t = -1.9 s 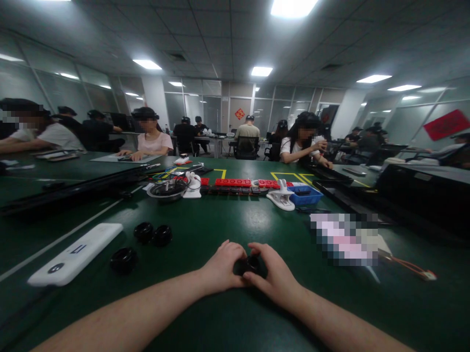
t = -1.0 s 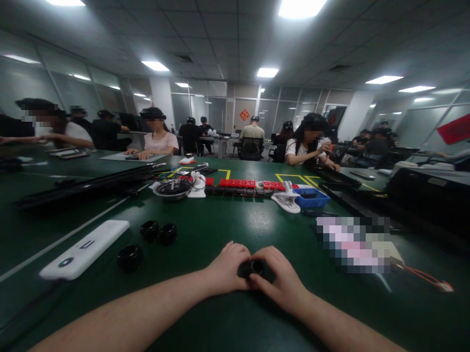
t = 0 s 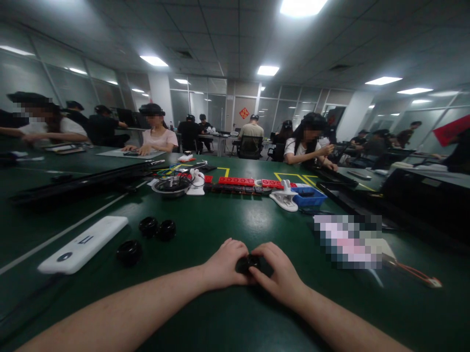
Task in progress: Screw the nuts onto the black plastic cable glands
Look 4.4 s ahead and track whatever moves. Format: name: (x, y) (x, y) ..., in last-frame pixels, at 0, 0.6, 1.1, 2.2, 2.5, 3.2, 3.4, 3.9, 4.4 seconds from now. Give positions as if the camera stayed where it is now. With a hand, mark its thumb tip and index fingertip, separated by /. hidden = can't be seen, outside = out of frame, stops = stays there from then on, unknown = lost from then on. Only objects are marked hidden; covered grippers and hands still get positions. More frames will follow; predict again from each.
right hand: (256, 269)/(254, 261) (252, 278)/(247, 252) (253, 275)/(250, 245) (253, 272)/(252, 244) (255, 274)/(251, 244) (256, 270)/(252, 247) (254, 276)/(249, 244) (252, 277)/(248, 245) (253, 276)/(251, 241)

